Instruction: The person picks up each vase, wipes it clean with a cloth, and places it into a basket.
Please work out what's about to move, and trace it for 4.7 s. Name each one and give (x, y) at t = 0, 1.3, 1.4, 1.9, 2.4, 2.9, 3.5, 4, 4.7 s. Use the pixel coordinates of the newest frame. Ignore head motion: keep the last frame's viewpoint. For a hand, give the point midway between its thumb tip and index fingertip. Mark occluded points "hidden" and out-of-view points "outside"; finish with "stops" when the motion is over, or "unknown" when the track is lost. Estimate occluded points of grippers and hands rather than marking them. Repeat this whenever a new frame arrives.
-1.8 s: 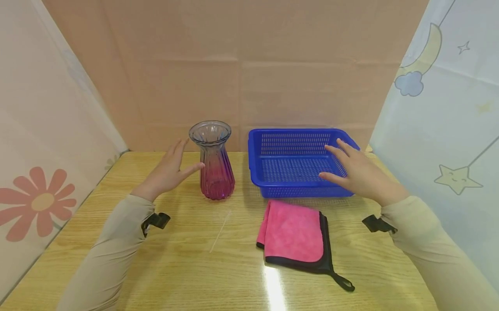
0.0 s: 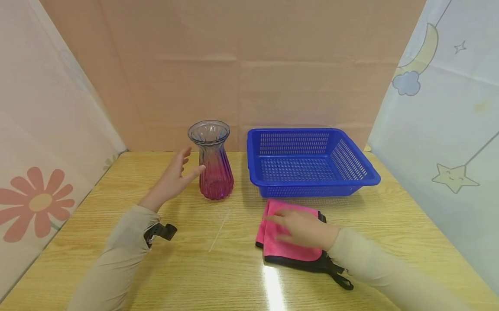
pink cloth with black trim: (293, 236) (291, 237) (291, 237) (291, 238) (292, 236) (288, 233) (282, 231) (278, 228) (278, 228)
left hand: (198, 156) (202, 158) (202, 158) (206, 158) (206, 158) (206, 158) (207, 159) (209, 158) (212, 156)
right hand: (274, 232) (269, 235) (270, 235) (274, 237) (276, 231) (280, 227) (282, 226) (284, 221) (283, 222)

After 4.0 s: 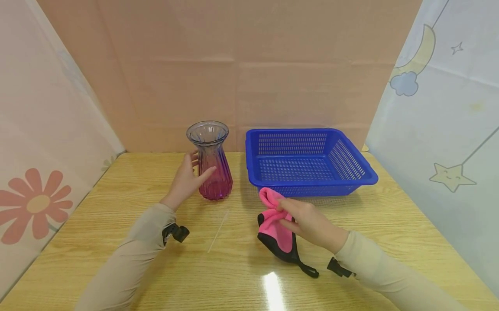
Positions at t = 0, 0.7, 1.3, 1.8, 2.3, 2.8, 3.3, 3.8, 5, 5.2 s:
pink and blue glass vase: (212, 162) (212, 163) (212, 165) (211, 169) (210, 174) (211, 179) stops
pink cloth with black trim: (278, 227) (277, 227) (277, 226) (275, 225) (271, 224) (267, 223) (258, 218) (251, 214) (235, 183) (232, 182)
left hand: (208, 159) (211, 156) (210, 160) (209, 164) (207, 168) (206, 173) (206, 174) (206, 177) (204, 181) (203, 181)
right hand: (283, 220) (282, 221) (282, 219) (282, 218) (278, 217) (275, 215) (267, 208) (262, 203) (245, 170) (243, 168)

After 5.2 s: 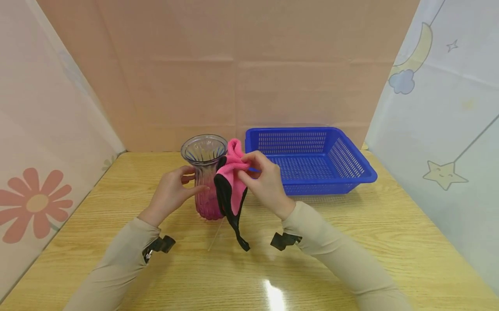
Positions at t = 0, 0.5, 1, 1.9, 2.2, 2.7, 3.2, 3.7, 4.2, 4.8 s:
pink cloth with black trim: (232, 181) (228, 182) (226, 185) (226, 197) (228, 200) (231, 205) (234, 213) (232, 208) (227, 195) (225, 186)
right hand: (242, 167) (235, 166) (232, 167) (228, 180) (228, 184) (230, 191) (232, 199) (232, 192) (229, 175) (232, 167)

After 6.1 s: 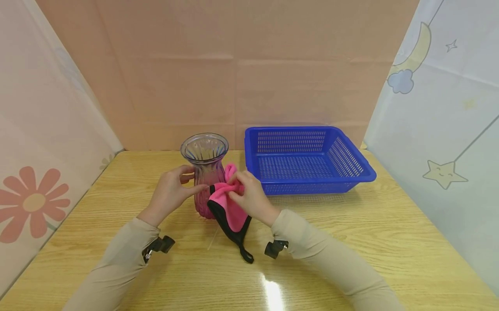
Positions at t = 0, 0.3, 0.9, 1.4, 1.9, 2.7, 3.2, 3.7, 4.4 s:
pink cloth with black trim: (229, 204) (232, 209) (234, 211) (229, 199) (226, 192) (231, 178) (229, 180) (228, 186) (228, 194)
right hand: (232, 190) (233, 195) (234, 197) (230, 183) (229, 172) (238, 161) (235, 163) (231, 169) (229, 180)

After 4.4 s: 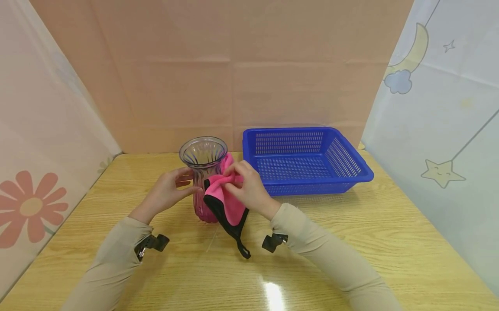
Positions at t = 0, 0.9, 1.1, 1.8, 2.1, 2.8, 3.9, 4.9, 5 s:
pink cloth with black trim: (226, 196) (231, 208) (233, 210) (234, 212) (231, 208) (226, 198) (226, 185) (224, 196) (224, 197)
right hand: (227, 182) (231, 194) (230, 196) (231, 198) (231, 193) (226, 180) (230, 167) (225, 178) (225, 180)

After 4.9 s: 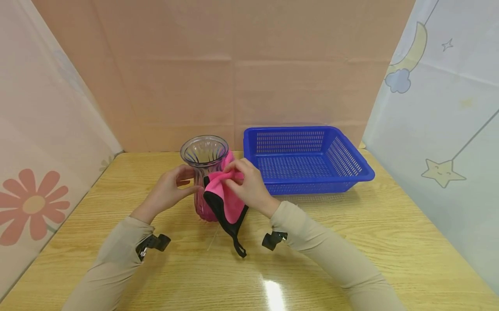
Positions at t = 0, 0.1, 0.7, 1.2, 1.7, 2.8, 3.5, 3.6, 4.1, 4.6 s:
pink cloth with black trim: (225, 194) (225, 195) (227, 201) (229, 205) (232, 207) (225, 192) (227, 183) (227, 183) (225, 186) (225, 194)
right hand: (227, 177) (227, 179) (228, 186) (230, 190) (231, 193) (228, 172) (232, 165) (232, 165) (229, 169) (226, 177)

